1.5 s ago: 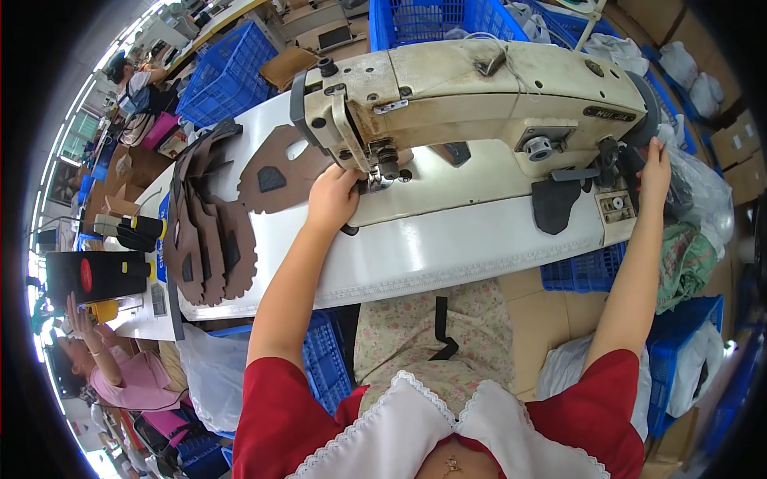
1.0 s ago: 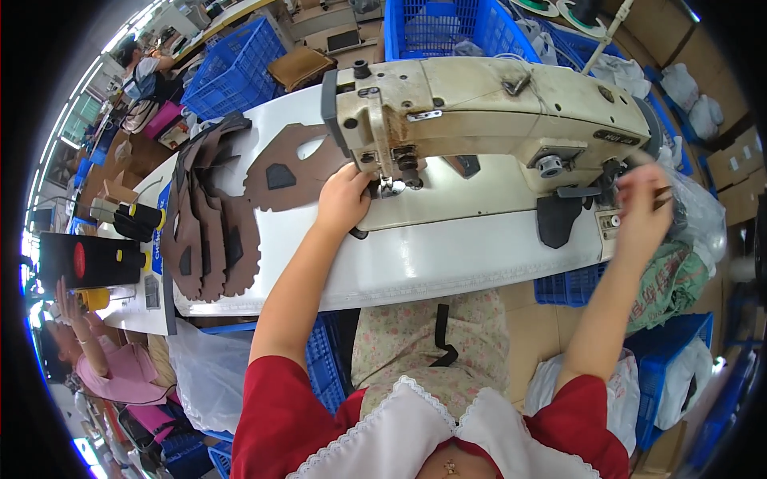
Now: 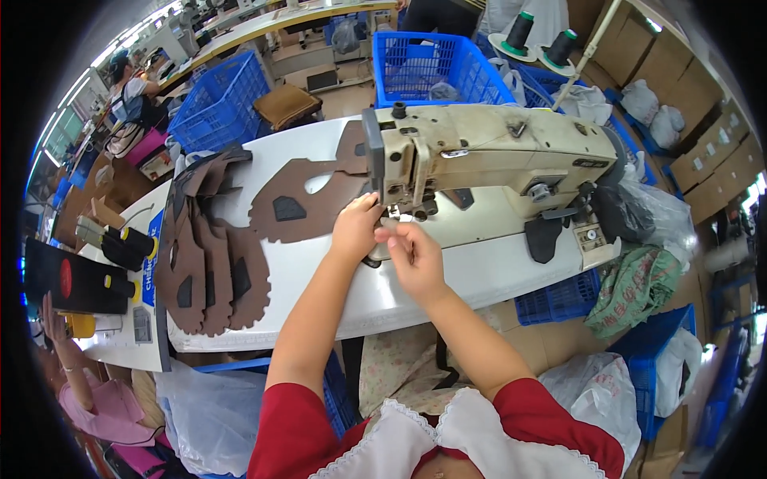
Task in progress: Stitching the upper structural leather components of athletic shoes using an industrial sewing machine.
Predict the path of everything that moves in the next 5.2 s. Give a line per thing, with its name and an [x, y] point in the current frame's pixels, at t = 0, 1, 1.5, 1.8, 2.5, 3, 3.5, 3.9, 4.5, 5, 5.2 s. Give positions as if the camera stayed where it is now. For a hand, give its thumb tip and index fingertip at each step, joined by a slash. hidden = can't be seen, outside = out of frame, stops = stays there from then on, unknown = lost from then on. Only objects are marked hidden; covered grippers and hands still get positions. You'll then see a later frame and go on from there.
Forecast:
orange thread snips: [405, 244] [365, 224] [367, 216] [359, 249] [591, 240] stops
brown leather shoe upper: [344, 180] [330, 158] [330, 158] [329, 159] [276, 185] [246, 191] [280, 163] [260, 167] hidden hidden hidden
left hand: [381, 222]/[384, 206] [342, 189]/[348, 179] [341, 192]/[346, 180] [338, 193]/[342, 183] [323, 199]/[322, 191] [315, 203]/[311, 187] [337, 194]/[328, 174] [311, 201]/[306, 182] [295, 205]/[293, 194] unknown
right hand: [390, 239]/[388, 222] [373, 207]/[360, 215] [373, 196]/[362, 204] [357, 228]/[353, 240] [580, 250]/[577, 238] [586, 166]/[585, 164] [564, 159]/[560, 154] [559, 152]/[558, 148] [563, 155]/[575, 156] [583, 169]/[602, 162] [577, 166]/[593, 159]

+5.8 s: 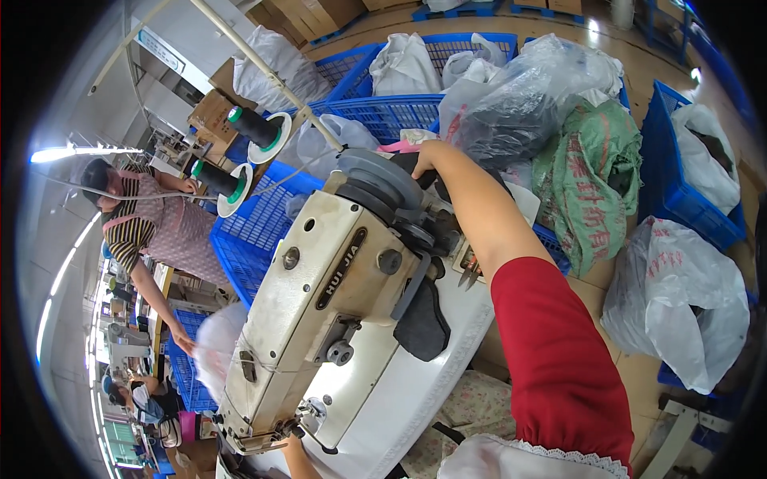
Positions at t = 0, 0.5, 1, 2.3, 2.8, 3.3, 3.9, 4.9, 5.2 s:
brown leather shoe upper: hidden hidden hidden [194, 463] outside outside [427, 459] [417, 458] [423, 459]
black leather panel: [405, 163] [387, 131] hidden [338, 319] outside [435, 435] [396, 398] [354, 420] [351, 420]
right hand: [414, 179]/[422, 160] [398, 138]/[397, 127] [390, 177]/[391, 178] [390, 339]/[365, 292] outside [420, 438]/[436, 428] [410, 398]/[399, 393] [369, 442]/[366, 437] [370, 451]/[364, 444]

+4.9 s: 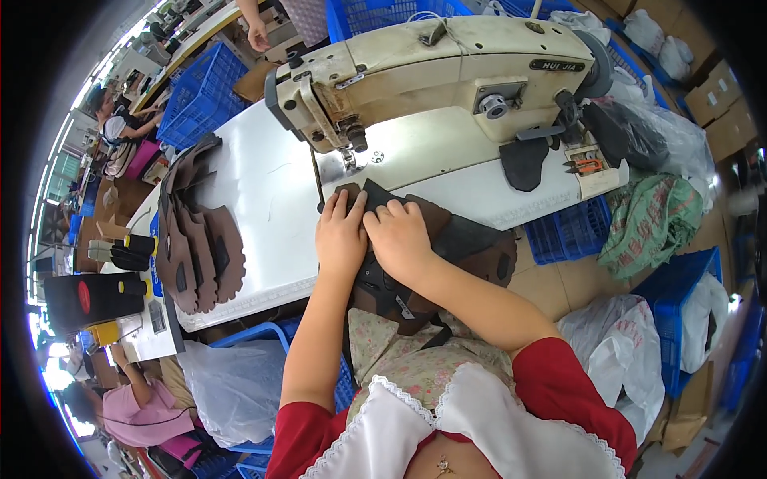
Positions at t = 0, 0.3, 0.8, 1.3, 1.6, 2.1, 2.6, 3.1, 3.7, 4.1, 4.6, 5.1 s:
brown leather shoe upper: [401, 285] [405, 291] [398, 269] [393, 280] [377, 288] [399, 286] [397, 278] [390, 278] [394, 286] [393, 280] [396, 287] [389, 265]
black leather panel: [381, 199] [380, 196] [343, 219] [339, 230] [332, 238] [360, 234] [381, 199] [382, 201] [378, 198] [377, 197] [381, 198] [379, 181]
left hand: [361, 217]/[361, 194] [355, 221]/[360, 199] [327, 225]/[336, 202] [336, 222]/[335, 205] [324, 231]/[323, 210] [335, 241]/[345, 214] [364, 227]/[368, 199] [372, 188]/[364, 174] [358, 193]/[333, 175] [353, 193]/[324, 171] [365, 216]/[361, 204] [364, 203]/[358, 180]
right hand: [374, 232]/[375, 225] [369, 243]/[369, 230] [589, 147]/[588, 146] [584, 73]/[586, 75] [570, 78]/[580, 77] [554, 191]/[552, 166] [386, 249]/[382, 212] [381, 255]/[376, 216] [378, 256]/[372, 214] [377, 256]/[370, 217] [381, 252]/[383, 211] [378, 229]/[379, 191]

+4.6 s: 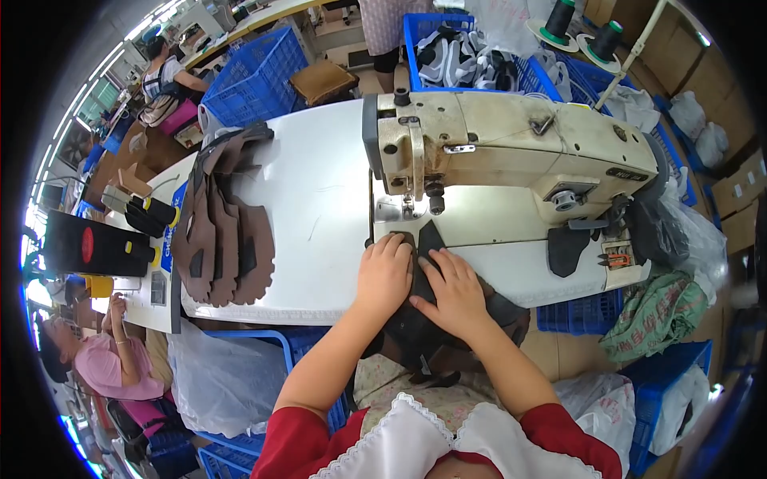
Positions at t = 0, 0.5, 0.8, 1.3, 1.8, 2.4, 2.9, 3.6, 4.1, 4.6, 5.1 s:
brown leather shoe upper: [422, 335] [420, 313] [416, 312] [419, 311] [417, 311] [416, 307] stops
black leather panel: [429, 247] [432, 230] [429, 232] [429, 225] [428, 225] [426, 224] [425, 225] [423, 225] [424, 225] [422, 224] [418, 228]
left hand: [409, 259]/[409, 247] [410, 246]/[411, 222] [405, 248]/[408, 223] [410, 255]/[410, 222] [411, 254]/[410, 223] [409, 249]/[408, 220] [405, 241]/[403, 214] [407, 237]/[402, 216] [405, 235]/[401, 215] [406, 235]/[403, 216] [400, 232]/[398, 215]
right hand: [416, 298]/[428, 260] [419, 276]/[429, 239] [422, 284]/[429, 250] [433, 269]/[429, 242] [432, 270]/[426, 257] [430, 269]/[423, 256] unknown

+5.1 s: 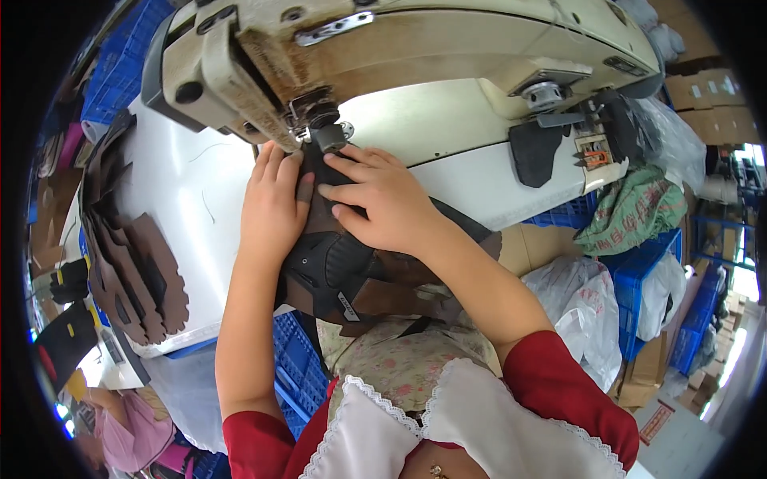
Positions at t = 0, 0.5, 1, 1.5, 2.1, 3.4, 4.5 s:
brown leather shoe upper: [348, 263] [345, 264] [349, 264] [349, 258] [347, 253] [336, 216] [329, 186]
black leather panel: [325, 166] [324, 166] [338, 165] [334, 161] [337, 155] [325, 145] [327, 129]
left hand: [304, 178]/[295, 156] [305, 175]/[296, 157] [307, 200]/[295, 170] [307, 194]/[291, 160] [307, 186]/[291, 153] [292, 144]/[281, 128] [279, 127]/[279, 111]
right hand: [341, 209]/[330, 192] [341, 207]/[329, 193] [342, 219]/[341, 195] [338, 218]/[334, 181] [343, 215]/[341, 196] [332, 178]/[330, 164] [335, 155]/[327, 138]

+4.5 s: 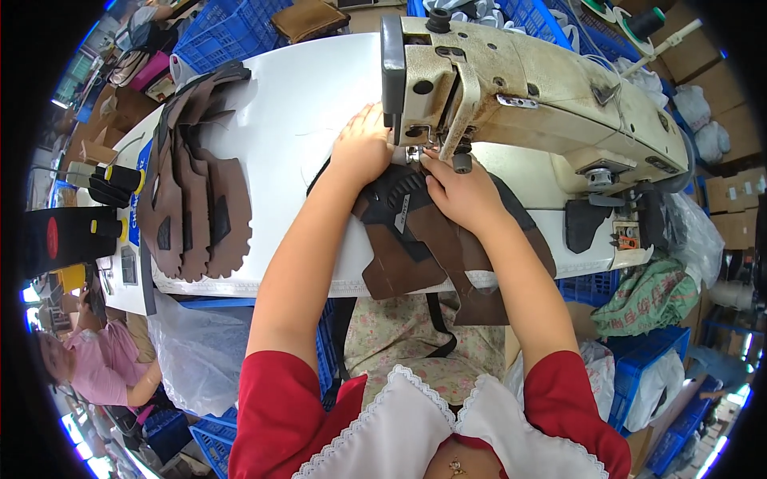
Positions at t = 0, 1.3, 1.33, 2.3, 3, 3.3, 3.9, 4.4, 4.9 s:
brown leather shoe upper: [413, 204] [411, 204] [411, 205] [415, 202] [397, 203] [365, 194] [354, 193] [353, 192] [343, 184]
black leather panel: [431, 157] [430, 160] [431, 160] [435, 158] [459, 152] [461, 154] [452, 143] [455, 150] [455, 153]
left hand: [384, 140]/[389, 127] [385, 141]/[390, 135] [385, 141]/[390, 135] [388, 143]/[390, 125] [349, 171]/[346, 142] [336, 126]/[340, 113] [427, 226]/[416, 179] [406, 216]/[423, 192] [394, 216]/[417, 202]
right hand: [432, 180]/[429, 164] [436, 186]/[427, 171] [436, 186]/[427, 170] [437, 182]/[427, 167] [425, 192]/[431, 172] [408, 199]/[421, 177] [430, 174]/[430, 161] stops

